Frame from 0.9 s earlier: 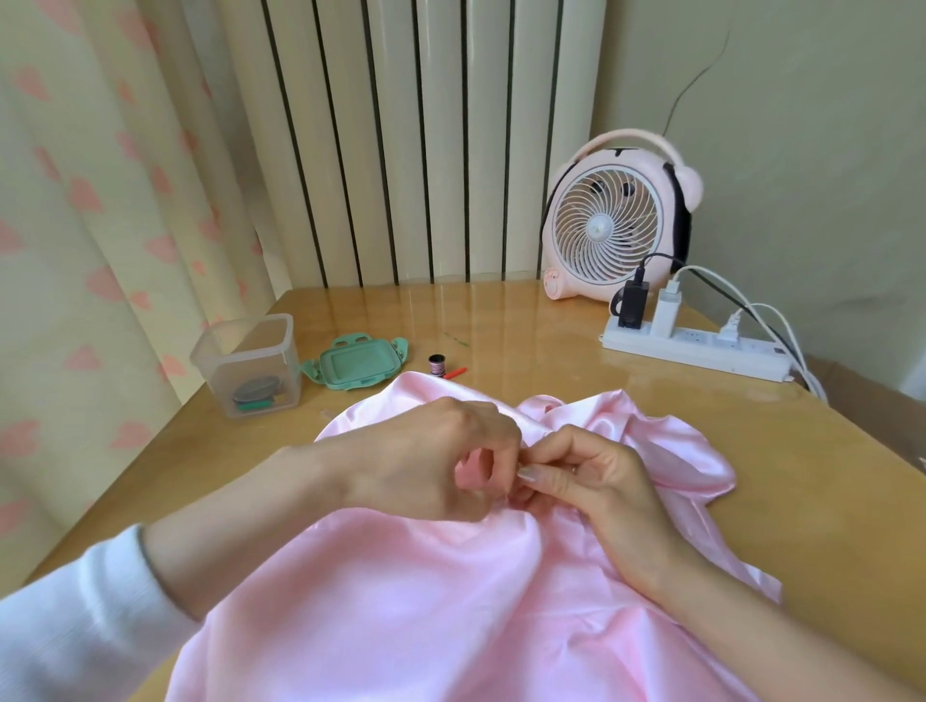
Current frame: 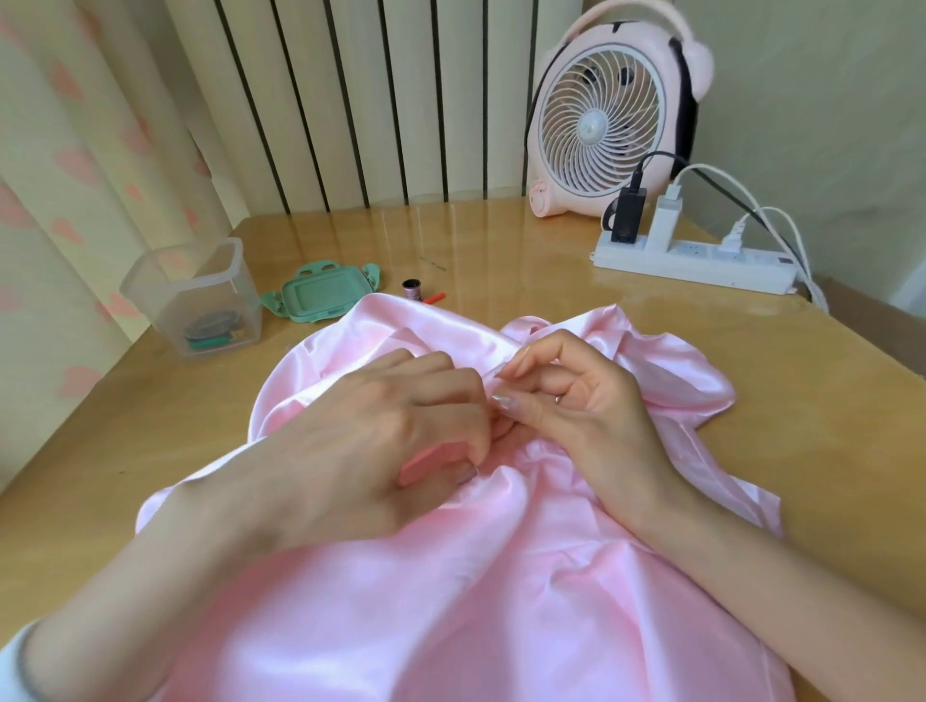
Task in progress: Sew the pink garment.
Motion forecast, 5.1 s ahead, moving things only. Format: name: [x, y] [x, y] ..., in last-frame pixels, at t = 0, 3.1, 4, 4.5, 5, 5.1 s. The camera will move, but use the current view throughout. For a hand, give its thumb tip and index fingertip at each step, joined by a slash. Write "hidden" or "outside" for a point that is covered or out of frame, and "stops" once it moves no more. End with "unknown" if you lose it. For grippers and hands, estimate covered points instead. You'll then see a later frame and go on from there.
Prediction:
pink satin garment: [477, 514] [445, 524] [464, 515] stops
sewing needle with pink thread: hidden [476, 462] [514, 454] [506, 464] [503, 450] [501, 451]
left hand: [483, 467]/[480, 472] [474, 452]/[470, 446] [502, 426]/[490, 424] [490, 423]/[486, 432] [492, 412]/[466, 418] [486, 410]/[465, 416]
right hand: [497, 404]/[514, 386] [506, 455]/[497, 467] [526, 472]/[523, 470] [513, 482]/[510, 476] [506, 475]/[506, 467] [503, 474]/[504, 463]

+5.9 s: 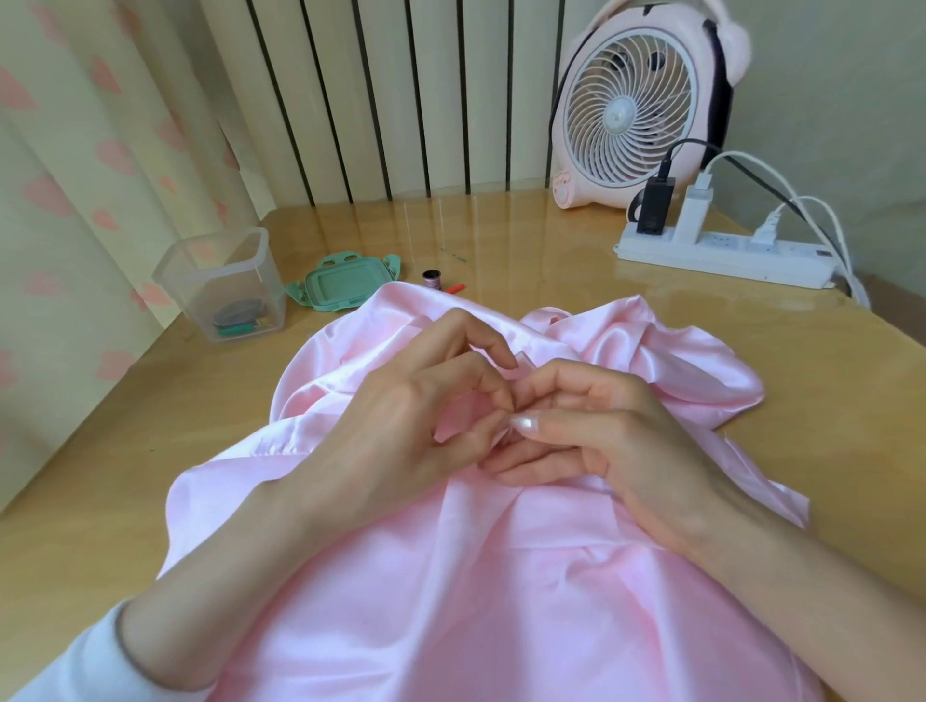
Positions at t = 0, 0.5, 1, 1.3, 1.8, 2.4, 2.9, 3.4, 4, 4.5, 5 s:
sewing needle with pink thread: [512, 426] [524, 403] [532, 386] [536, 382] [543, 376] [553, 366] [554, 364] [555, 363] [556, 361] stops
left hand: [511, 414]/[510, 407] [503, 420]/[502, 420] [498, 437]/[490, 431] [490, 449]/[492, 437] [493, 450]/[492, 440] [507, 428]/[498, 426] [507, 386]/[514, 412] [540, 441]/[536, 439] [533, 420]/[525, 423] [529, 389]/[523, 411] [530, 465]/[522, 463]
right hand: [508, 428]/[498, 419] [523, 385]/[526, 400] [541, 370]/[533, 382] [552, 360]/[540, 371] [559, 350]/[543, 366] [571, 341]/[557, 353] [573, 340]/[559, 349] [577, 337]/[559, 348] [576, 340]/[562, 349] [570, 336]/[564, 346] [582, 331]/[571, 344]

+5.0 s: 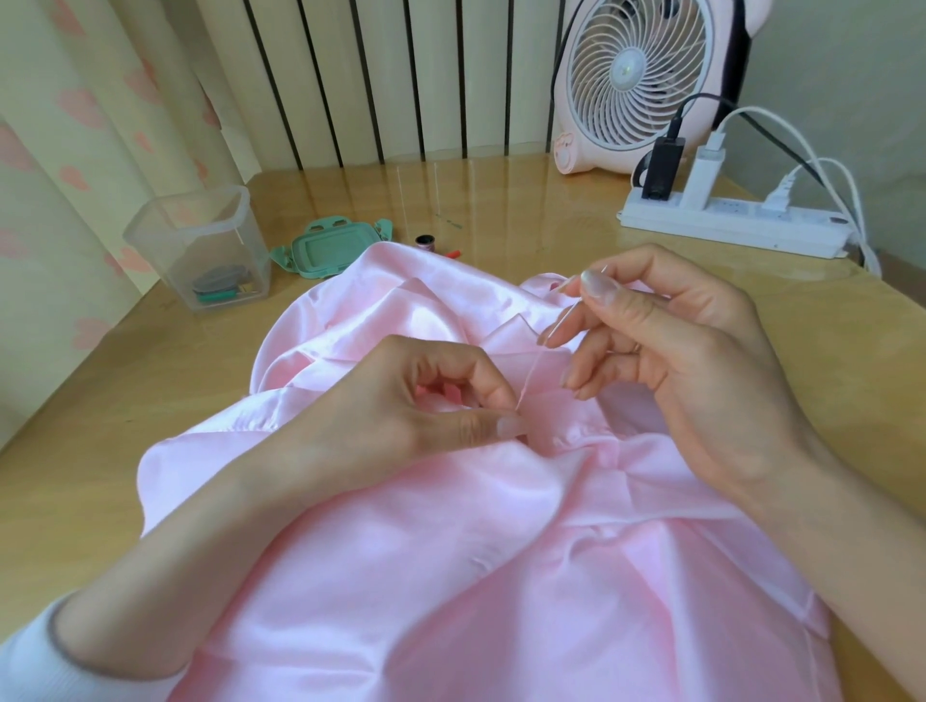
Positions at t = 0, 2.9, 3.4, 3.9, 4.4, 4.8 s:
pink satin garment: [477, 485] [470, 481] [461, 479] [457, 479] [460, 481] [464, 483]
sewing needle with pink thread: [563, 317] hidden [462, 427] [476, 428] [489, 420] [493, 427]
left hand: [529, 435]/[521, 433] [491, 441]/[503, 432] [480, 435]/[471, 418] [464, 445]/[462, 439] [471, 418]/[491, 390] [468, 441]/[495, 410]
right hand: [589, 289]/[576, 303] [524, 353]/[529, 348] [485, 405]/[477, 423] [488, 429]/[500, 443] [509, 427]/[510, 436] [520, 438]/[520, 450]

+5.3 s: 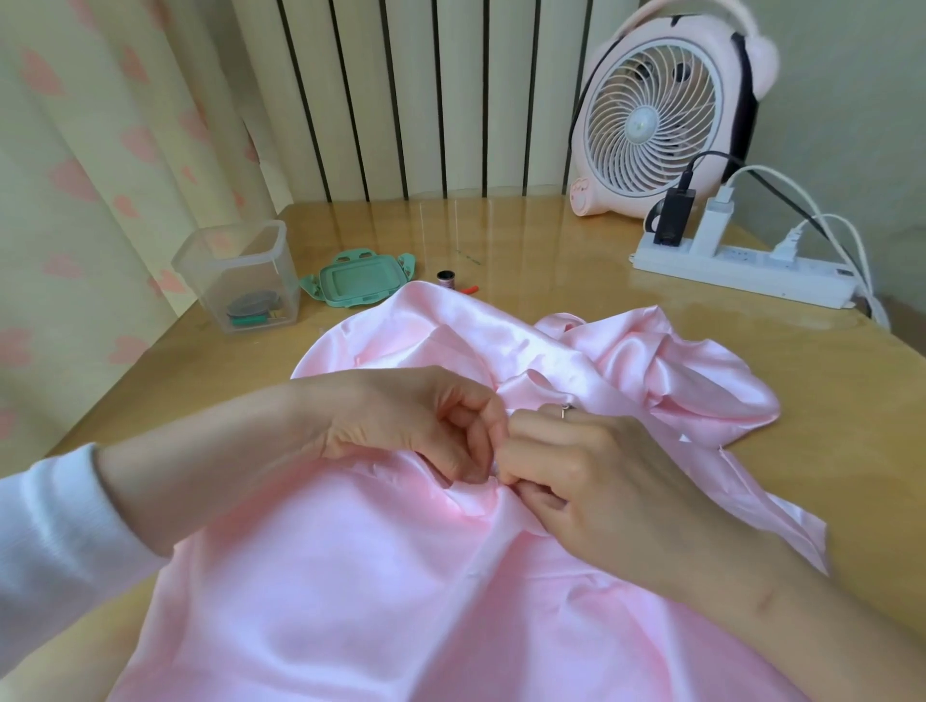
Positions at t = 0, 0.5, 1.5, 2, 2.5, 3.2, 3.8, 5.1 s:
sewing needle with pink thread: hidden hidden [493, 448] [505, 436] [516, 424] [508, 414] [508, 426] [494, 436]
left hand: [469, 492]/[506, 464] [488, 470]/[506, 455] [467, 459]/[491, 448] [485, 443]/[510, 428] [482, 427]/[510, 403] [492, 412]/[508, 376] [477, 450]/[494, 420] [470, 453]/[492, 401]
right hand: [536, 464]/[525, 487] [551, 512]/[522, 511] [545, 429]/[529, 456] unknown

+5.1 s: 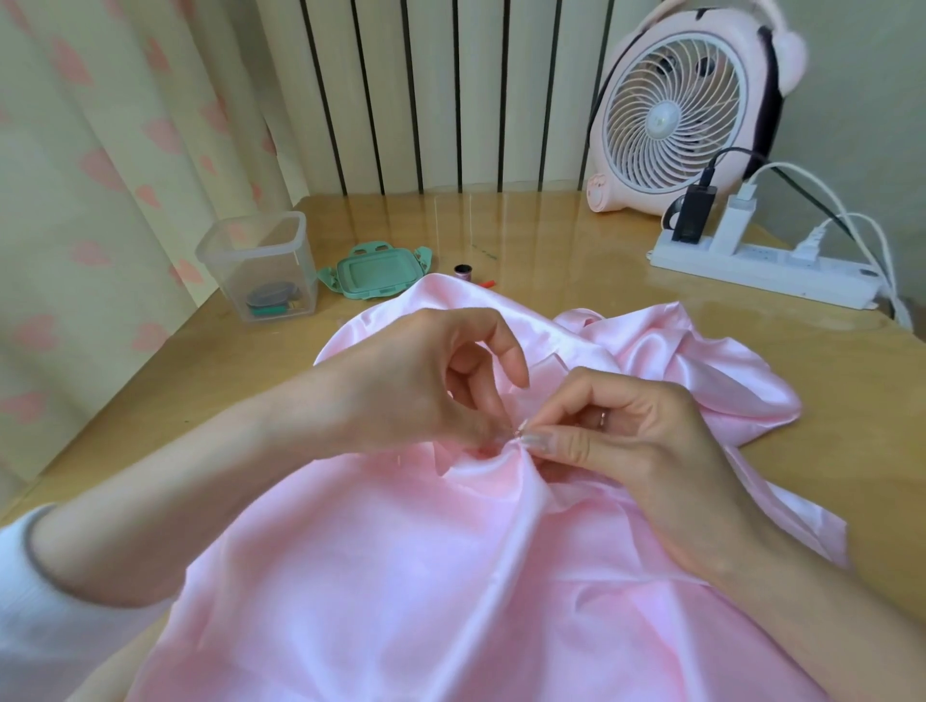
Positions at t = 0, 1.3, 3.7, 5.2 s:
pink satin garment: [492, 504] [488, 514] [482, 533] [486, 516]
left hand: [494, 444]/[517, 393] [488, 467]/[513, 431] [482, 483]/[482, 457] [500, 438]/[502, 410]
right hand: [513, 464]/[530, 453] [511, 496]/[526, 487] [500, 507]/[515, 510] [519, 439]/[524, 440]

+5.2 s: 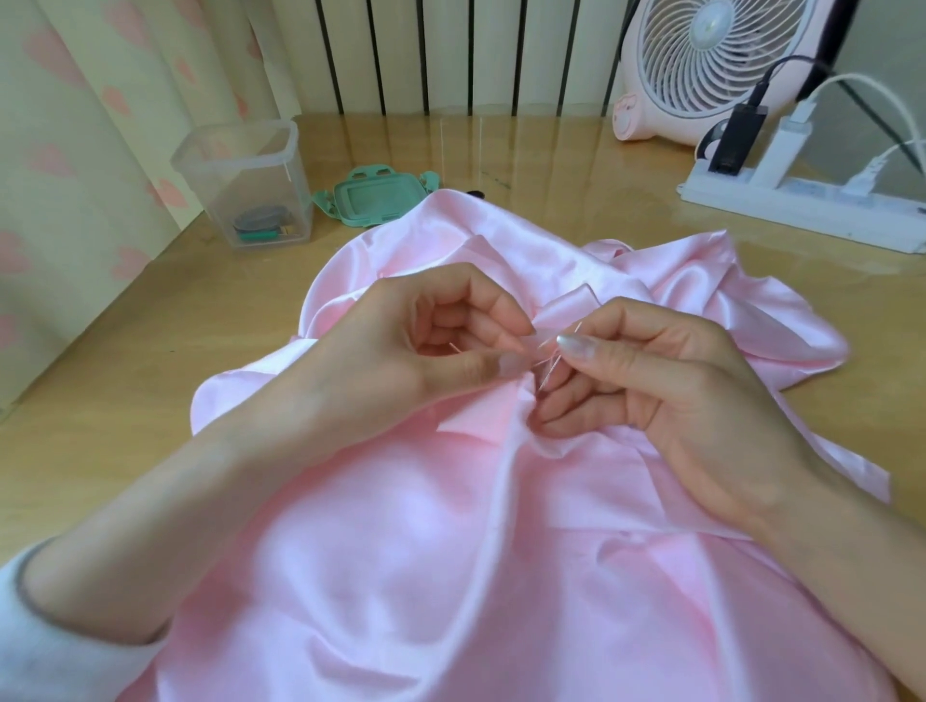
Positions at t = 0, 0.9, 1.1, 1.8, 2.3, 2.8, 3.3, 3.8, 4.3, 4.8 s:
pink satin garment: [506, 456] [503, 464] [503, 461] [516, 438] [524, 425] stops
sewing needle with pink thread: [558, 355] [554, 362] [557, 356] [566, 336] [585, 312] [589, 308] [598, 303] stops
left hand: [525, 371]/[527, 341] [556, 375]/[556, 374] [546, 371]/[546, 373] [538, 365]/[511, 369] [543, 356]/[535, 356] [548, 362]/[544, 360] [528, 341]/[552, 356] [575, 386]/[555, 345] [615, 397]/[554, 348] [577, 354]/[566, 357]
right hand: [550, 371]/[554, 374] [569, 357]/[548, 362] [574, 348]/[553, 352] [590, 322]/[582, 336] [613, 306]/[593, 317] [619, 295]/[598, 310] [631, 290]/[599, 302] stops

